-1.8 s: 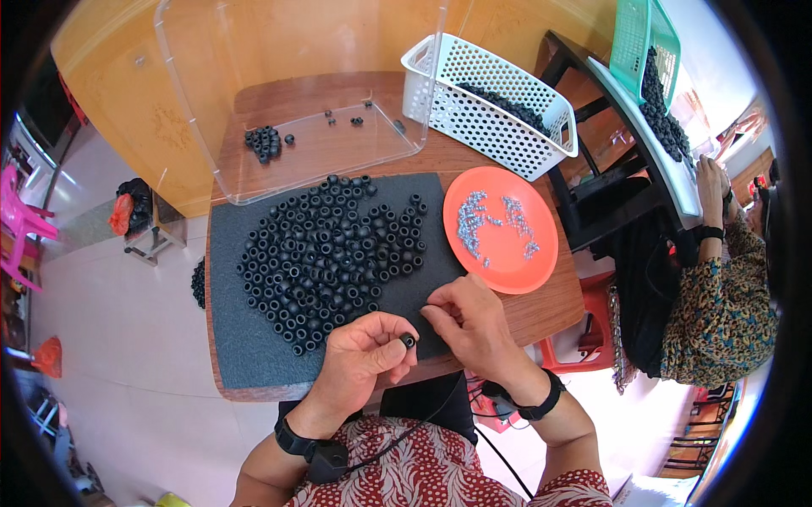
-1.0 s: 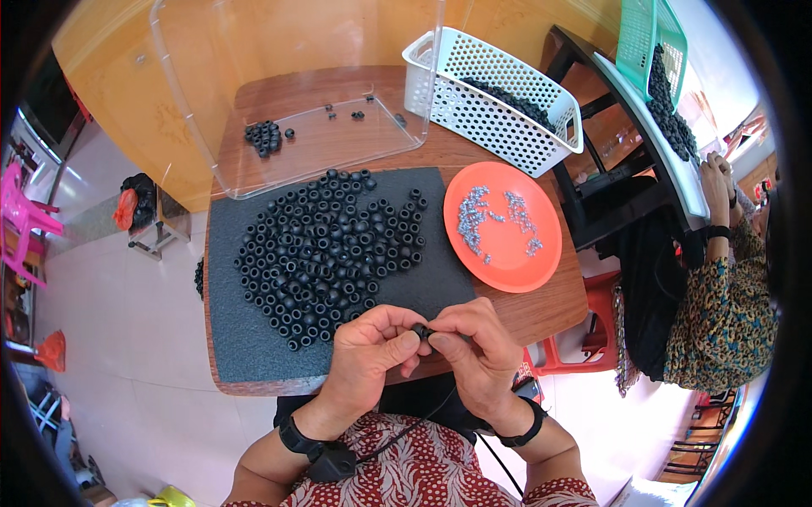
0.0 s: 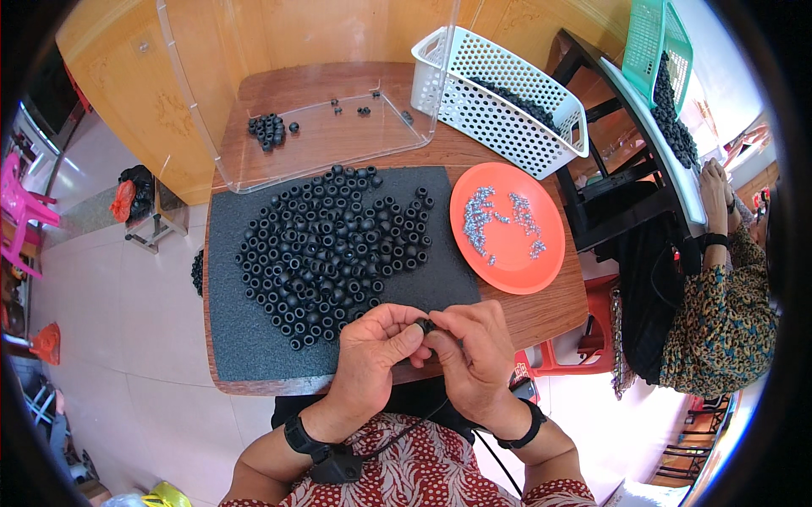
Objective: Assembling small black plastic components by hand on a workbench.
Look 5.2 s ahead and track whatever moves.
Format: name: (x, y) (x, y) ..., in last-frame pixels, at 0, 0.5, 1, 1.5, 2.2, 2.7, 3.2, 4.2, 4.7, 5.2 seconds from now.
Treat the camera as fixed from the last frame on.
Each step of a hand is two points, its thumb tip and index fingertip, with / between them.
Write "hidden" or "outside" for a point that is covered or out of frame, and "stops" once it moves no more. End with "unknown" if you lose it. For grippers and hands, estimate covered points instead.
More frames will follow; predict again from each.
black plastic bead shell: (422, 326) (431, 326) (429, 328) (427, 329) (548, 97) hidden hidden hidden hidden hidden
left hand: (420, 328)/(425, 318) (425, 328)/(429, 320) (420, 322)/(429, 317) (420, 328)/(434, 332) (419, 309)/(436, 305) (422, 320)/(439, 311) (424, 328)/(440, 321) (435, 338)/(451, 327) (442, 333)/(457, 326) (438, 341)/(452, 328)
right hand: (435, 337)/(440, 316) (440, 338)/(447, 315) (423, 339)/(434, 310) (431, 340)/(438, 313) (550, 109)/(553, 90) (397, 110)/(389, 100) (355, 111)/(363, 107) (343, 110)/(356, 110) (345, 108)/(363, 111) (351, 111)/(358, 112)

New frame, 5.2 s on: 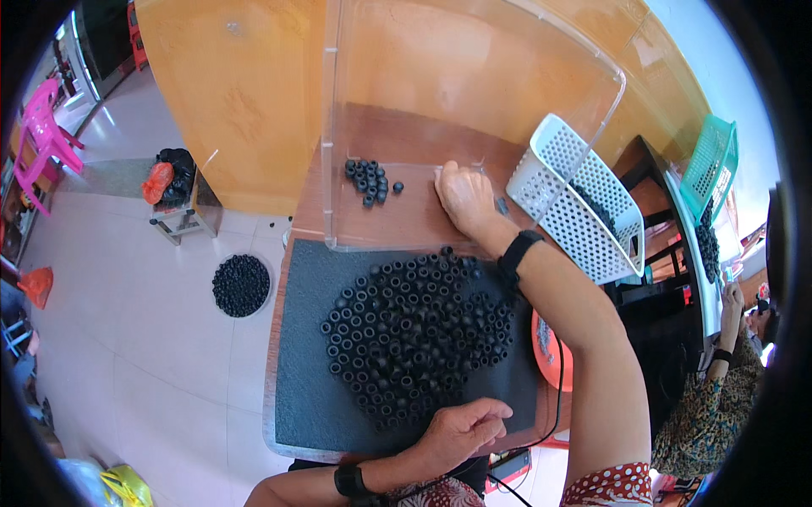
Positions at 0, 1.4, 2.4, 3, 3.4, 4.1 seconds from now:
bunch of small black plastic plungers: (441, 180) (510, 315) (489, 386) stops
left hand: (501, 424)/(510, 413) (494, 420)/(502, 409) (484, 444)/(489, 441) (485, 438)/(492, 436) (485, 436)/(489, 434) (490, 431)/(497, 431)
right hand: (446, 176)/(452, 178) (505, 306)/(517, 321) (550, 348)/(550, 342) (519, 347)/(522, 344) (515, 362)/(520, 354) (418, 191)/(409, 181)

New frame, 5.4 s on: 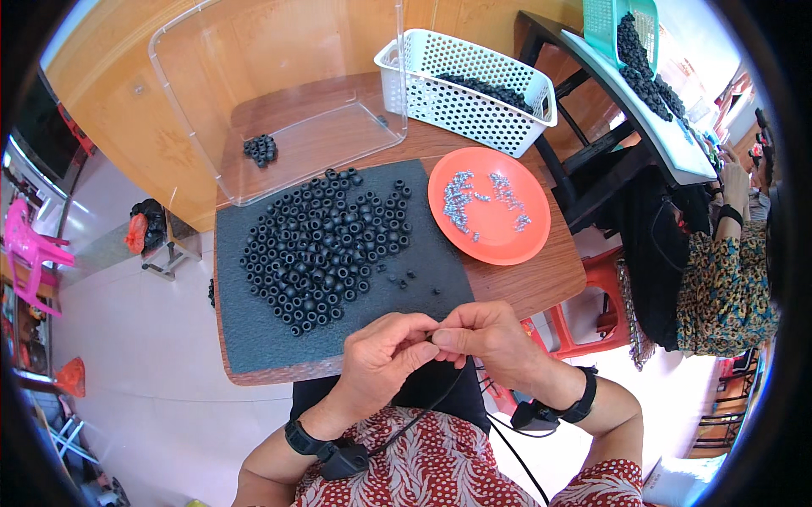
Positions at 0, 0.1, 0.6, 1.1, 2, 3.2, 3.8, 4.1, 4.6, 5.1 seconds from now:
black plastic bead shell: (429, 336) (429, 340) (406, 329) (409, 320) (398, 329) (379, 332) (376, 324) (397, 325) (404, 315) hidden
left hand: (435, 346)/(435, 325) (437, 348)/(437, 327) (401, 328)/(408, 319) (405, 324)/(414, 310) (396, 330)/(399, 323) (377, 336)/(386, 324) (385, 327)/(389, 326) (397, 326)/(404, 318) (401, 316)/(408, 304) (402, 328)/(409, 316)
right hand: (436, 337)/(434, 344) (438, 334)/(438, 343) (425, 335)/(423, 333) (418, 326)/(419, 326) (513, 223)/(508, 214) (499, 205)/(500, 201) (480, 216)/(478, 204) (483, 227)/(483, 223) (422, 321)/(423, 309) (422, 349)/(412, 324)

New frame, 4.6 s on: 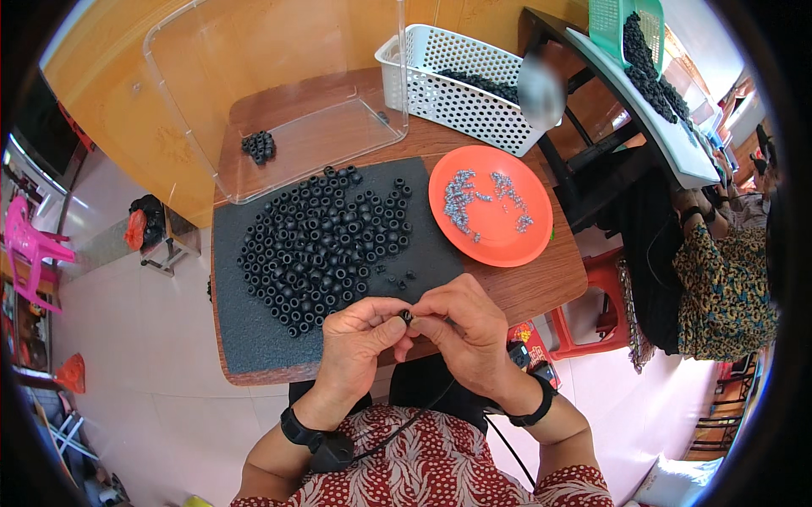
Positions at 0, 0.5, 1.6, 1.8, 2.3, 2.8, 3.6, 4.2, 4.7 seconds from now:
black plastic bead shell: (405, 317) hidden (409, 326) (409, 324) (408, 334) (389, 327) (424, 330) stops
tiny silver metal spring: (411, 316) hidden (412, 325) (412, 323) (409, 335) (390, 327) hidden hidden hidden
small black plastic plunger: (409, 275) (409, 275) (409, 275) (409, 275) (409, 275) (417, 292) (433, 327) stops
left hand: (402, 318)/(409, 306) (403, 331)/(410, 318) (407, 331)/(413, 317) (410, 331)/(415, 317) (406, 337)/(411, 328) (386, 331)/(392, 320) (420, 333)/(427, 319) (426, 330)/(438, 325) (422, 327)/(431, 320)
right hand: (423, 324)/(424, 312) (423, 352)/(413, 327) (420, 335)/(422, 322) (423, 331)/(422, 324) (423, 331)/(429, 323) (430, 279)/(412, 269) (441, 332)/(440, 317) (443, 337)/(446, 324) (438, 338)/(438, 322)

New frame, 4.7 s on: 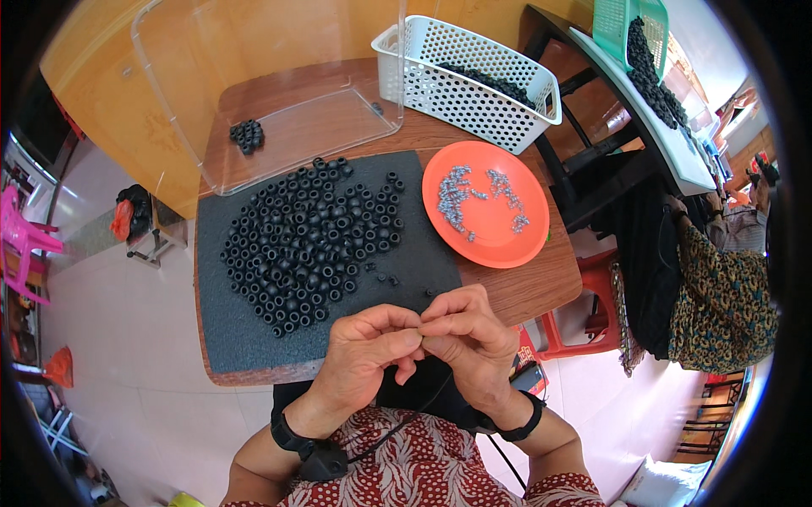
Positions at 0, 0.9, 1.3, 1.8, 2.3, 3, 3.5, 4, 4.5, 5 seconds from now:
green wrapped candy: hidden hidden hidden hidden hidden (542, 232) (548, 258) (450, 363) (419, 391) (400, 391)
left hand: (412, 331)/(421, 324) (403, 321)/(422, 330) (405, 321)/(420, 328) (362, 300)/(377, 293) (373, 327)/(377, 320) (370, 315)/(373, 308) (370, 316)/(372, 310) (445, 368)/(446, 353) (409, 389)/(413, 381) (392, 378)/(398, 375)
right hand: (428, 342)/(429, 326) (418, 334)/(424, 299) (419, 340)/(421, 310) (532, 106)/(530, 80) (522, 258)/(518, 247) (545, 253)/(555, 235) (545, 269)/(556, 257) (456, 371)/(459, 345) (436, 386)/(433, 371) (417, 382)/(410, 368)

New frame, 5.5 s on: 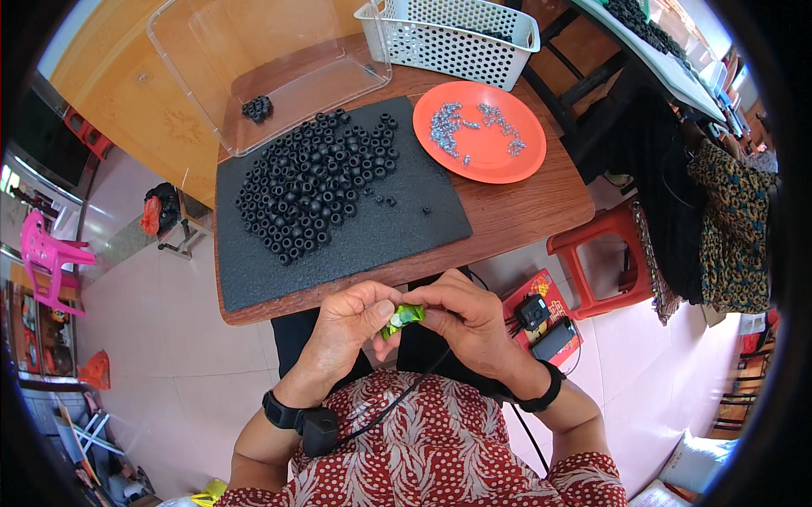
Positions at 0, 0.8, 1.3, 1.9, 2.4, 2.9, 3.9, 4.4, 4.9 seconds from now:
green wrapped candy: (402, 318) (399, 317) (402, 334) (409, 325) (407, 303) (395, 302) (394, 290) (396, 291) (405, 297)
left hand: (390, 302)/(400, 303) (395, 304)/(406, 304) (413, 323)/(407, 319) (415, 317)/(403, 309) (379, 291)/(390, 285) (394, 305)/(402, 287) (396, 301)/(396, 276) (388, 293)/(389, 282) (408, 313)/(400, 288)
right hand: (422, 319)/(408, 293) (417, 319)/(418, 320) (425, 324)/(428, 325) (420, 308)/(417, 320) (436, 324)/(438, 313) (424, 322)/(426, 302) (404, 316)/(410, 304) (415, 313)/(417, 295) (415, 309)/(417, 290)

